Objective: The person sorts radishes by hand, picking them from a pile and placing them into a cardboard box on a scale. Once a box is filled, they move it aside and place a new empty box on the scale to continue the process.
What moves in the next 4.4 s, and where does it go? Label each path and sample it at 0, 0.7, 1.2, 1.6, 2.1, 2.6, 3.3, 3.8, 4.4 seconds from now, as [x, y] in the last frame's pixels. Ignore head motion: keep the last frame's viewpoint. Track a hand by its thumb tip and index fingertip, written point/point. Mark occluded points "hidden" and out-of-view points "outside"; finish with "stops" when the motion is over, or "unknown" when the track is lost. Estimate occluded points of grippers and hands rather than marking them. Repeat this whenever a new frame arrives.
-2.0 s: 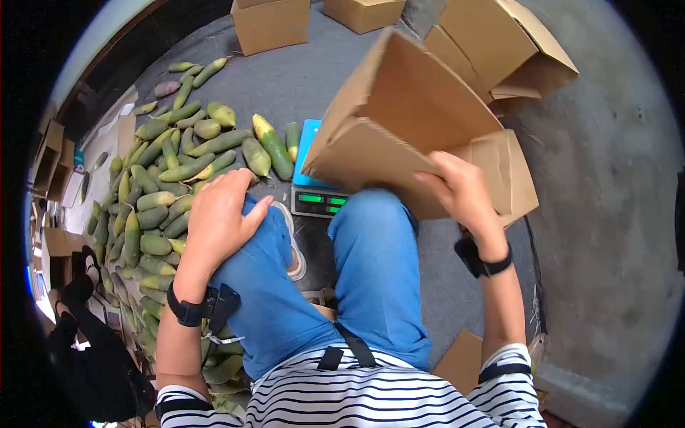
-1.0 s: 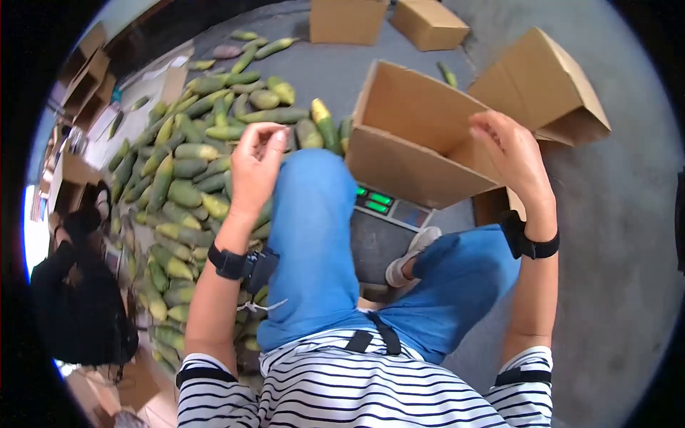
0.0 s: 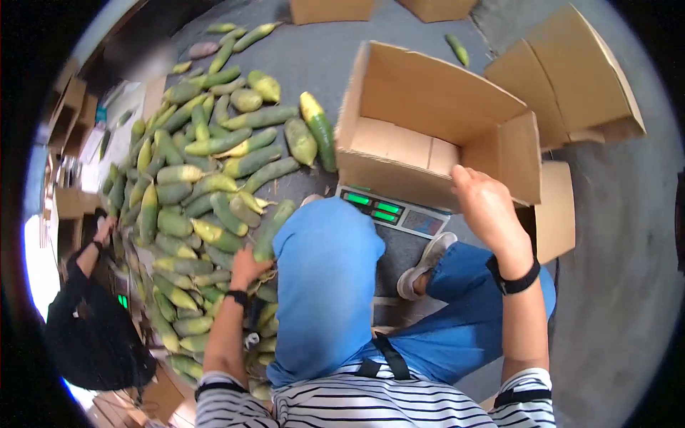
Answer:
open cardboard box: [433, 128] [463, 153] [455, 150] [435, 140] [421, 128] [429, 131] [419, 141] [411, 138] [427, 139]
long green radish with a pale tip: [273, 228] [425, 119] [402, 158] stops
slim gray-green radish: hidden hidden hidden [245, 213] [246, 214] [249, 190] [251, 243] stops
plump green radish with a yellow end: hidden hidden hidden hidden hidden hidden [188, 270] [256, 255] [270, 241]
left hand: [265, 263]/[251, 247] [383, 158]/[398, 112] [414, 112]/[418, 93] [235, 224]/[225, 211] [247, 214]/[237, 193] [244, 204]/[220, 194] [293, 257]/[281, 243] [281, 260]/[275, 250] [274, 267]/[257, 251]
right hand: [465, 189]/[463, 184] [459, 197]/[457, 191] [466, 207]/[462, 196] [463, 197]/[460, 191] [460, 190]/[460, 187] [456, 193]/[460, 188] [451, 198]/[455, 194] [449, 196]/[455, 193] [455, 193]/[456, 189]

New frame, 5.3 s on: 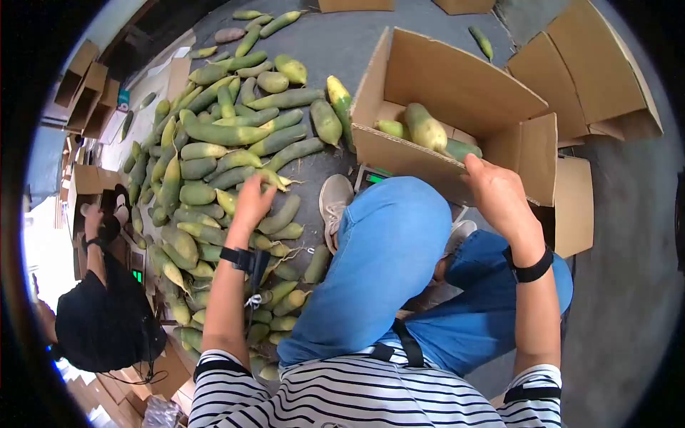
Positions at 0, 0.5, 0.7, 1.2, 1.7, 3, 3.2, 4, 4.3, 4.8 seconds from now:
open cardboard box: [452, 118] [438, 114] [444, 113] [448, 116] [445, 120] [469, 123] [472, 124] [422, 127] [422, 122] [425, 117]
slim gray-green radish: [281, 215] [284, 210] [286, 214] [322, 101] [381, 118] stops
large long green radish: hidden hidden hidden hidden hidden [256, 130] [398, 93] [413, 115] stops
tapered yellow-green radish: hidden hidden hidden hidden hidden hidden hidden [217, 221] [217, 221] [227, 211]
left hand: [276, 188]/[267, 179] [277, 234]/[269, 218] [285, 235]/[274, 224] [319, 150]/[291, 115] [257, 208]/[234, 187] [240, 194]/[242, 157] [380, 140]/[350, 83] [254, 268]/[242, 261] [227, 247]/[213, 241] [239, 228]/[224, 224]

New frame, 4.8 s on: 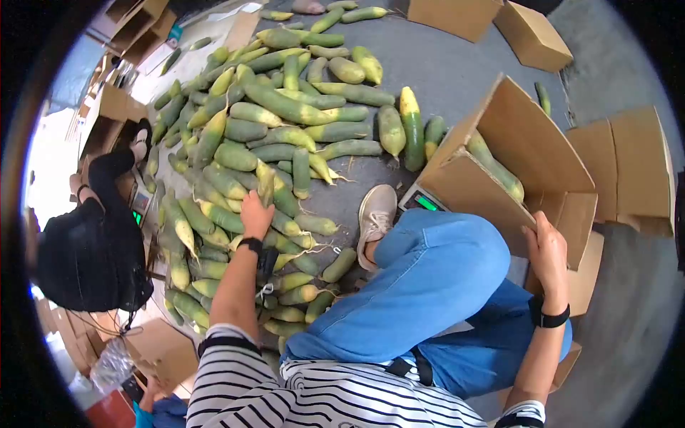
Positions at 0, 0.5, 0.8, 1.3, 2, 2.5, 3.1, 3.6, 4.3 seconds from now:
open cardboard box: [508, 171] [533, 182] [536, 187] [517, 182] [528, 176] [538, 189] [513, 179] [509, 176] [537, 189]
tapered yellow-green radish: [265, 185] [352, 137] [534, 177] [526, 188] [517, 199] [517, 199] hidden hidden hidden
short dull green radish: [339, 264] [339, 264] [339, 264] [339, 264] [334, 227] [524, 181] [502, 149] stops
curved gray-green radish: hidden hidden hidden [255, 242] [255, 242] [255, 242] [255, 242] [250, 241] [480, 128]
left hand: [273, 207]/[259, 198] [443, 166]/[432, 111] [526, 180]/[528, 153] [303, 249]/[299, 241] [344, 244]/[331, 229] [533, 192]/[547, 164] [311, 252]/[304, 241] [290, 217]/[287, 226] [471, 188]/[470, 129]

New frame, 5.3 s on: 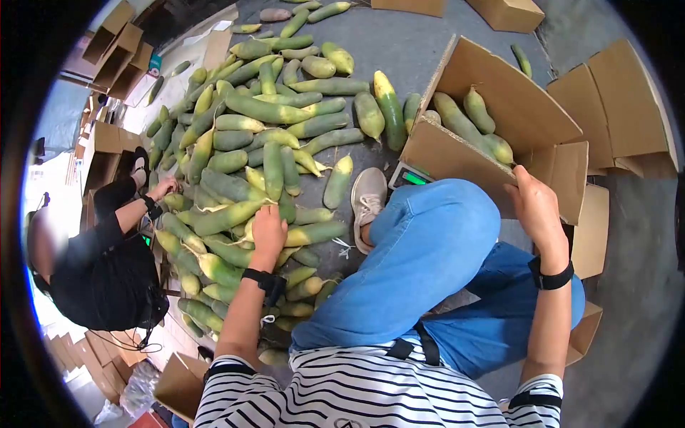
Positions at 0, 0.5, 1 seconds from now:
open cardboard box: [492, 131] [500, 131] [525, 146]
thick bright green radish: [226, 218] [241, 212] [324, 115]
left hand: [285, 224]/[276, 211] [245, 217]/[245, 210] [296, 132]/[271, 106]

